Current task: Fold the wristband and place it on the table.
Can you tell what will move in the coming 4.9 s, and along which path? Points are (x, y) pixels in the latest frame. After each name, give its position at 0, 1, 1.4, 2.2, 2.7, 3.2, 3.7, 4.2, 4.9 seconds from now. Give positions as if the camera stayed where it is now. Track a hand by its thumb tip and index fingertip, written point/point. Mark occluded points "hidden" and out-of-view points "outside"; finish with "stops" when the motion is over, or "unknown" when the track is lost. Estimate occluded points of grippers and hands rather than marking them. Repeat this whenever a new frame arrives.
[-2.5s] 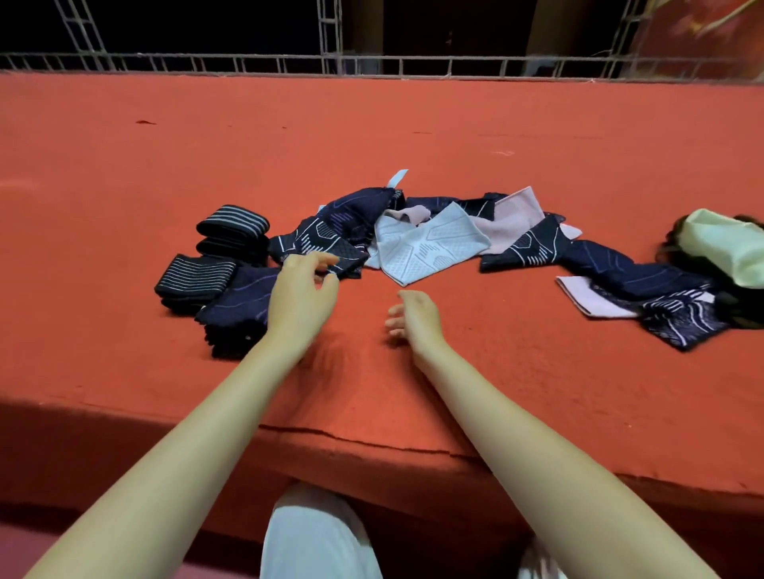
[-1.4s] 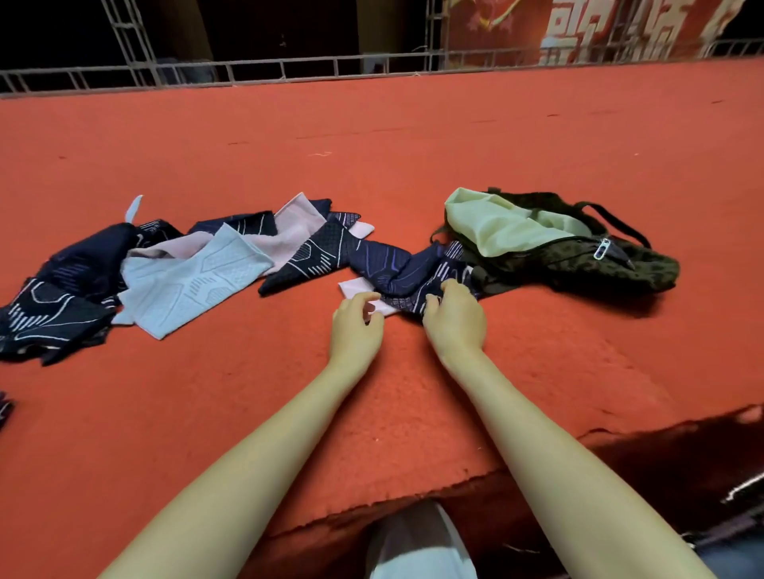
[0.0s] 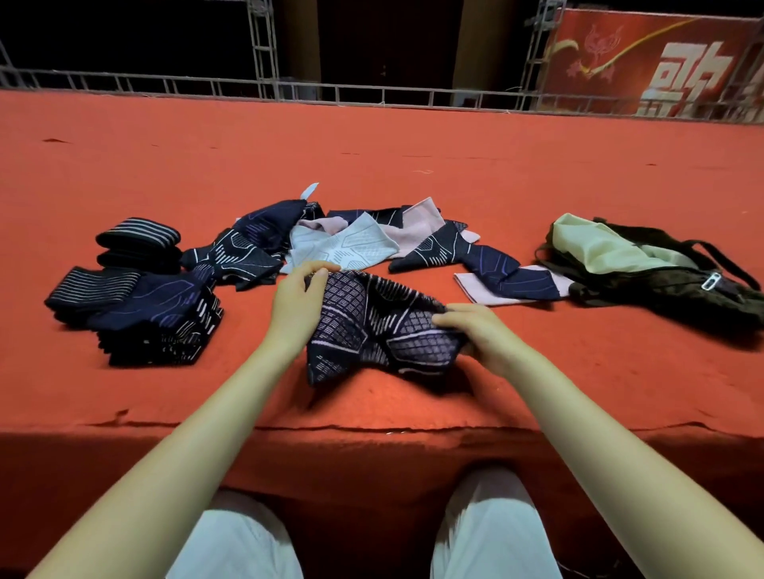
black wristband with lilac pattern: (382, 327) (387, 337) (380, 344) (361, 347) (356, 342) (284, 286) (161, 259) (172, 293) (154, 296)
left hand: (322, 270)/(339, 269) (347, 317)/(353, 321) (345, 311)/(346, 341) (326, 332)/(315, 307) (330, 342)/(320, 306) (268, 294)/(259, 278) (112, 256)/(121, 231) (121, 302)/(129, 286) (281, 310)/(291, 292)
right hand: (431, 323)/(428, 320) (414, 298)/(411, 282) (402, 319)/(377, 337) (391, 329)/(394, 325) (372, 334)/(378, 324) (299, 271)/(298, 242) (180, 256)/(216, 239) (183, 299)/(220, 292) (382, 282)/(372, 289)

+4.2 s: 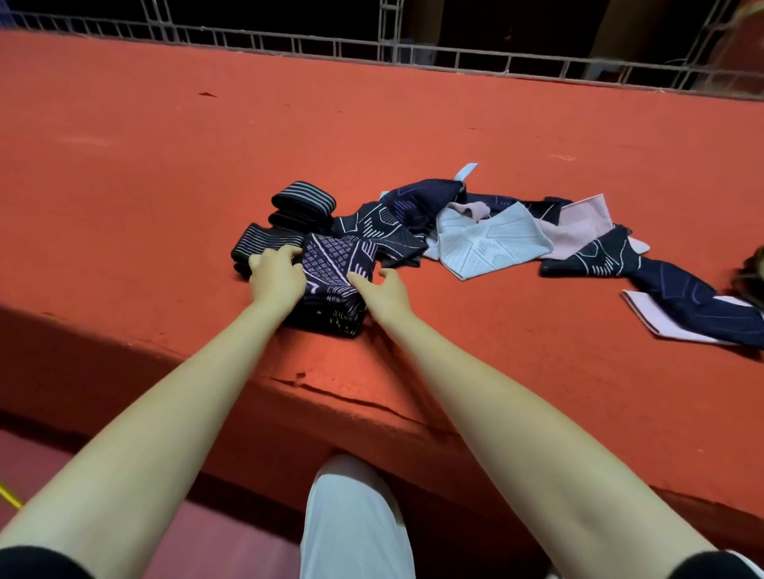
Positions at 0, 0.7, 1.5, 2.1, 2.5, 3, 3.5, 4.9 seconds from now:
light blue wristband: (491, 240) (491, 240) (497, 251) (553, 314) (566, 323) (581, 386) (572, 382) (523, 381)
left hand: (293, 266)/(298, 250) (437, 301)/(447, 283) (450, 265)/(449, 242) (477, 304)/(487, 300) (484, 316)/(498, 311) (545, 387)/(546, 390) (505, 376)/(535, 367) (519, 372)/(519, 347)
right hand: (350, 273)/(375, 270) (544, 288)/(529, 293) (543, 246)/(539, 255) (634, 327)/(625, 328) (664, 349)/(662, 340) (663, 373)/(671, 353) (645, 365)/(639, 341) (574, 386)/(575, 371)

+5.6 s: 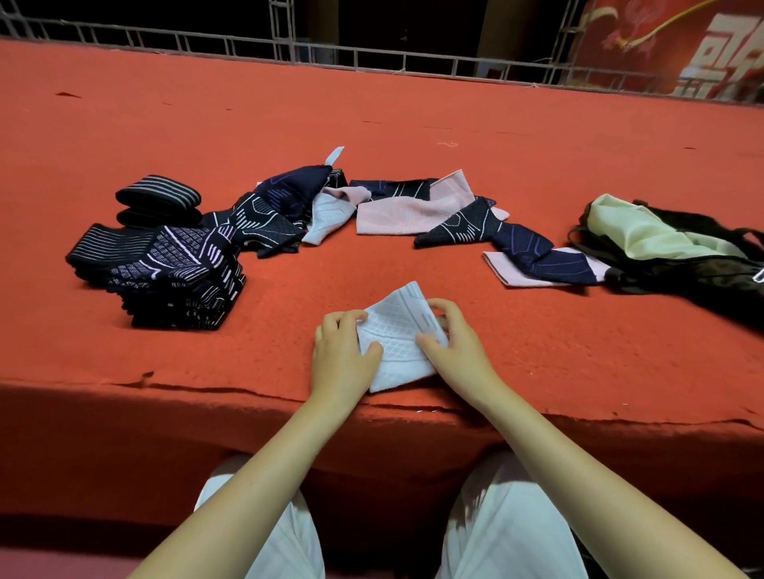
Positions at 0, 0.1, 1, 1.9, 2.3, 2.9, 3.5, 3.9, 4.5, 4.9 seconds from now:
light blue wristband: (399, 337) (393, 331) (165, 238) (179, 255) stops
navy wristband with purple lines: (541, 255) (541, 255) (541, 255) (541, 255) (541, 255) (544, 261) (459, 282) (433, 299) (420, 298) (421, 298)
left hand: (371, 342)/(364, 313) (368, 339)/(361, 308) (120, 247)/(136, 251) (368, 305)/(385, 297) (488, 288)/(500, 282) (513, 257)/(512, 233) (407, 268)/(404, 264) (367, 296)/(374, 280) (381, 290)/(384, 277) (383, 287)/(389, 279)
right hand: (421, 337)/(421, 303) (414, 329)/(420, 272) (194, 240)/(203, 238) (442, 277)/(432, 277) (575, 270)/(590, 270) (585, 275)/(603, 261) (529, 292)/(530, 278) (488, 286)/(505, 276) (462, 274)/(461, 265) (452, 283)/(459, 271)

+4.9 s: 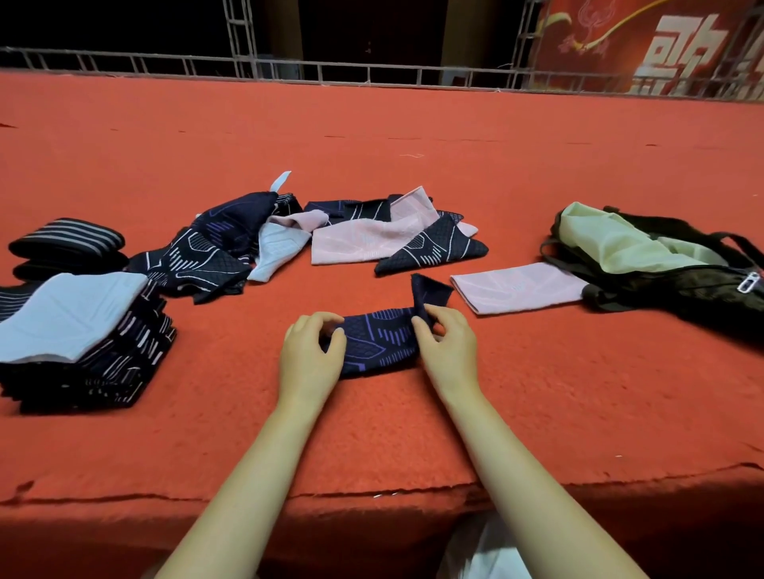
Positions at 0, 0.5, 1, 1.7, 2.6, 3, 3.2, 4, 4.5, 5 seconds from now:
navy wristband with purple lines: (382, 338) (366, 341) (353, 339) (368, 345) (90, 270) (84, 305) (81, 300) (71, 302) stops
pink wristband: (518, 288) (518, 288) (518, 288) (518, 288) (518, 288) (518, 288) (518, 288) (518, 288) (519, 289) (444, 302)
left hand: (335, 331)/(342, 321) (347, 343)/(345, 315) (318, 342)/(323, 324) (328, 358)/(337, 300) (18, 257)/(30, 232) (20, 319)/(18, 299) (27, 275)/(26, 252) (440, 308)/(447, 295) (486, 299)/(466, 273) (400, 303)/(402, 282)
right hand: (415, 319)/(421, 304) (383, 341)/(376, 339) (384, 333)/(391, 317) (383, 349)/(393, 330) (112, 268)/(115, 262) (92, 299)/(124, 295) (122, 272)/(139, 293) (538, 303)/(534, 296) (557, 293)/(574, 281) (482, 306)/(490, 279)

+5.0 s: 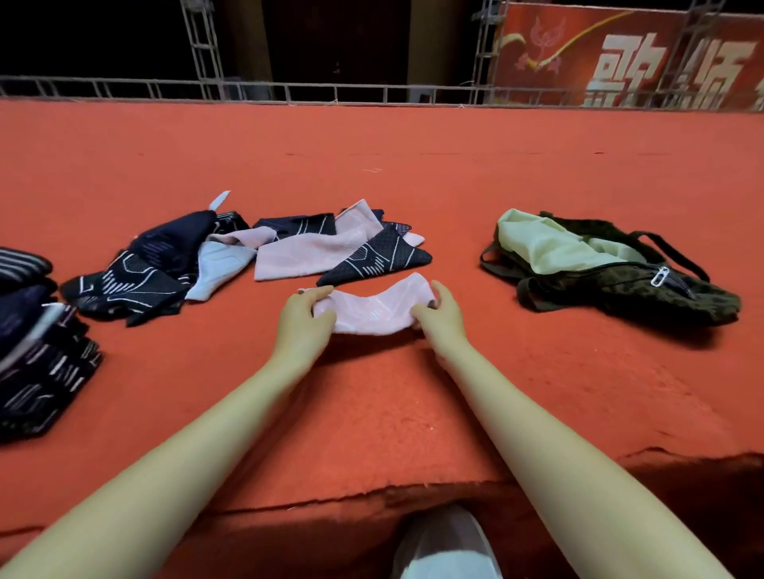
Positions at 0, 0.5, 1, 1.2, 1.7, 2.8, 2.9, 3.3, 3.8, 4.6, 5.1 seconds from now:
pink wristband: (372, 309) (316, 338) (313, 338) (305, 340) (304, 340) (288, 349) (293, 347) (299, 350) (233, 304) (53, 313) (50, 313)
left hand: (327, 313)/(332, 291) (249, 360)/(244, 331) (246, 363)/(244, 336) (245, 363)/(248, 339) (261, 351)/(269, 329) (245, 358)/(237, 330) (247, 355)/(233, 330) (244, 369)/(247, 327) (171, 328)/(178, 309) outside outside
right hand: (413, 311)/(423, 285) (367, 324)/(377, 308) (350, 319)/(360, 294) (345, 323)/(342, 283) (305, 348)/(301, 362) (306, 337)/(314, 334) (300, 329)/(315, 344) (304, 346)/(316, 345) (192, 302)/(194, 293) outside/(14, 299) (97, 316)/(104, 295)

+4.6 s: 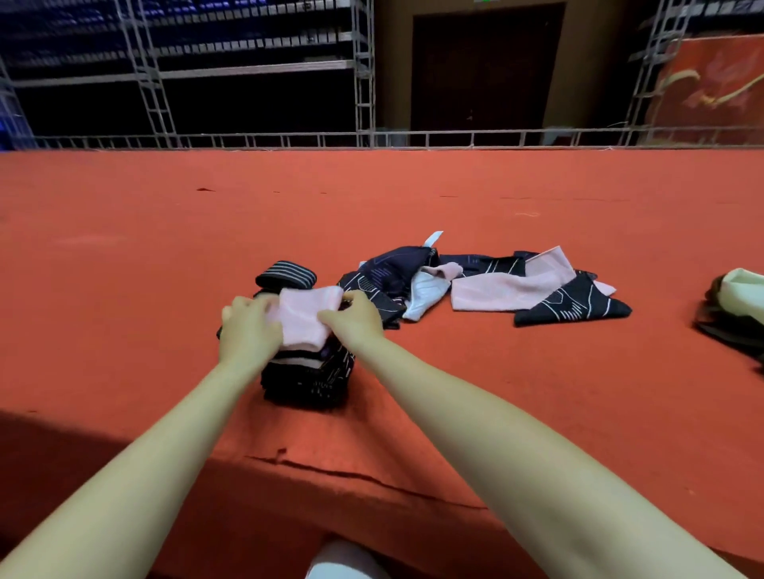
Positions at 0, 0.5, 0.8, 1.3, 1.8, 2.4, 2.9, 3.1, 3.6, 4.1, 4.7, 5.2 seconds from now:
pink wristband: (307, 315) (311, 315) (271, 321) stops
pink wristband: (511, 288) (511, 288) (511, 288) (505, 292) (512, 274) (551, 386) (548, 388) (531, 385) (538, 387) (498, 382) (500, 384) (502, 390)
left hand: (271, 323)/(277, 303) (324, 306)/(318, 298) (433, 327)/(436, 310) (468, 300)/(450, 293) (462, 278)/(453, 260) (483, 384)/(478, 364) (504, 388)/(506, 374) (499, 379)/(503, 374) (541, 362)/(531, 356) (468, 370)/(460, 346) (473, 376)/(468, 347) (475, 376)/(471, 349)
right hand: (321, 316)/(333, 305) (384, 326)/(383, 310) (492, 339)/(486, 327) (539, 285)/(548, 283) (563, 268)/(570, 279) (620, 368)/(618, 363) (595, 368)/(590, 362) (548, 383)/(530, 400) (562, 401)/(552, 369) (527, 395)/(510, 378) (518, 360)/(509, 354) (517, 374)/(508, 371)

